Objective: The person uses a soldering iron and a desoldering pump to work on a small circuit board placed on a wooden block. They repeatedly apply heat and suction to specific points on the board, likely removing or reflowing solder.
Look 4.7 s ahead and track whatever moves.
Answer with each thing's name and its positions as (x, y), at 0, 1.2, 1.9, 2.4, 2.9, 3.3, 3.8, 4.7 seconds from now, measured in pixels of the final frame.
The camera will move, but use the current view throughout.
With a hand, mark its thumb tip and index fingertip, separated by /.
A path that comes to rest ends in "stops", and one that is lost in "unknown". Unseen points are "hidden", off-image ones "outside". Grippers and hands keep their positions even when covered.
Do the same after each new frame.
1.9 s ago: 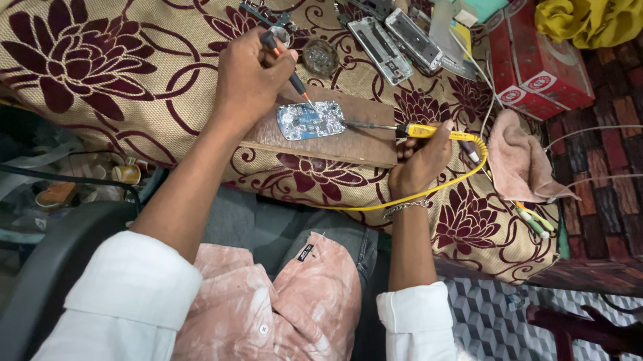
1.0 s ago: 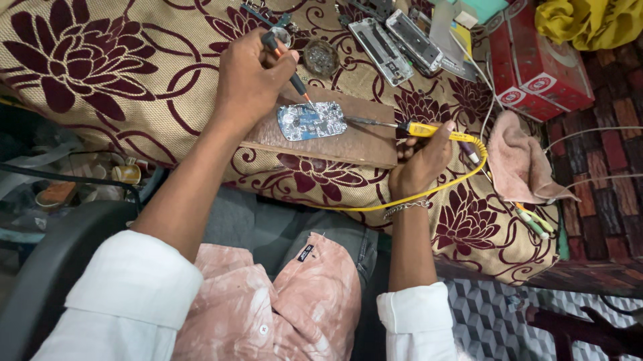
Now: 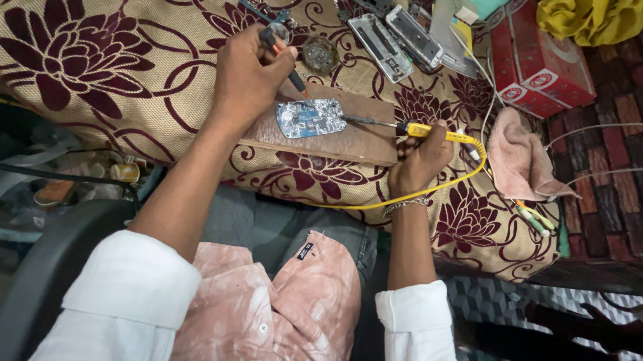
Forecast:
yellow soldering iron: (416, 129) (417, 128) (416, 132) (417, 134) (417, 135) (418, 128) (413, 122) (405, 120)
black and orange pen-shaped tool: (284, 60) (285, 60) (285, 62) (286, 60) (283, 63) (284, 56) (281, 55) (270, 49)
left hand: (289, 52)/(278, 60) (291, 51)/(278, 58) (292, 54)/(279, 61) (292, 51)/(279, 60) (291, 52)/(278, 55) (292, 45)/(279, 52) (289, 41)/(279, 49) (278, 34)/(269, 44)
right hand: (443, 121)/(425, 133) (449, 119)/(428, 132) (442, 127)/(430, 132) (445, 129)/(433, 131) (444, 131)/(436, 131) (452, 124)/(435, 125) (447, 117)/(428, 120) (440, 115)/(420, 120)

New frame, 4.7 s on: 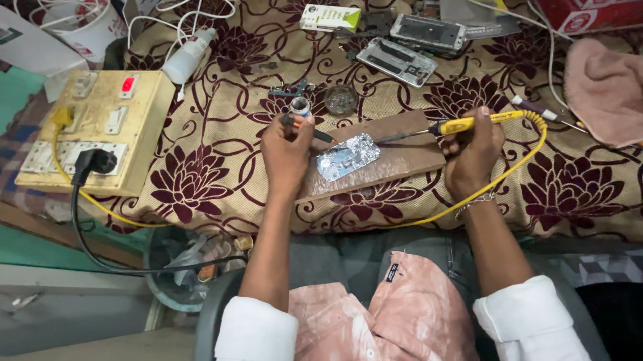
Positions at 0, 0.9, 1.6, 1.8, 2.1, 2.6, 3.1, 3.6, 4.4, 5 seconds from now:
black and orange pen-shaped tool: (309, 130) (306, 132) (309, 134) (311, 132) (311, 132) (314, 132) (314, 132) (314, 131) (323, 132) (324, 134)
left hand: (310, 118)/(307, 127) (306, 123)/(303, 134) (312, 120)/(306, 128) (312, 120)/(308, 128) (313, 121)/(309, 131) (315, 122)/(311, 129) (316, 121)/(313, 130) (316, 121)/(312, 129) (324, 124)/(321, 131) (323, 124)/(318, 129)

